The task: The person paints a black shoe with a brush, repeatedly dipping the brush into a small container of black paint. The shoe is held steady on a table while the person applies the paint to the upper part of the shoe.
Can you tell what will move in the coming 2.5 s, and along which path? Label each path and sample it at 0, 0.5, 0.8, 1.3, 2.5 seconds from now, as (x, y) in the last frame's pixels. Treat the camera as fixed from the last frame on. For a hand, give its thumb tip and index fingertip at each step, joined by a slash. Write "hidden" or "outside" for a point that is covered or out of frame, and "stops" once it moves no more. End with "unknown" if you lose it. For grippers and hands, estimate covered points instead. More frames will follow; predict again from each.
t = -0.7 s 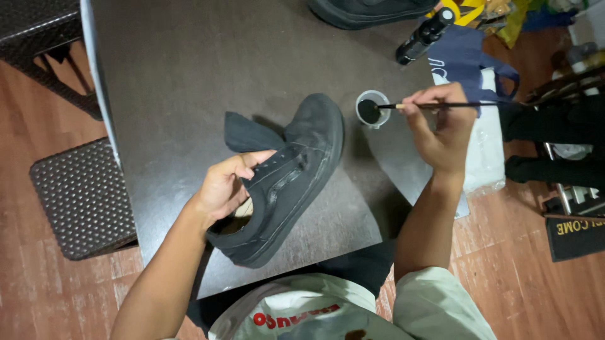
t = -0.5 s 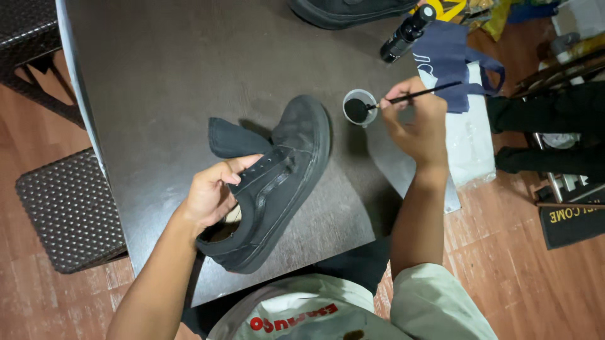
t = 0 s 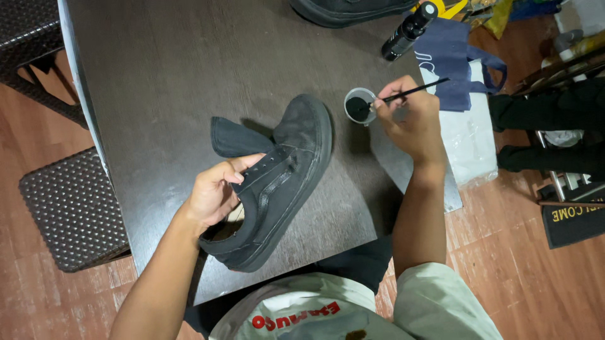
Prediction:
thin black paintbrush: (406, 93) (404, 127) (380, 128) stops
left hand: (239, 178)/(271, 155) (260, 187)/(283, 162) (267, 194)/(294, 163) (269, 193)/(294, 164) (267, 193)/(289, 163)
right hand: (376, 101)/(382, 99) (370, 144)/(388, 133) (347, 150)/(362, 140) (346, 148)/(361, 138) (340, 151)/(353, 140)

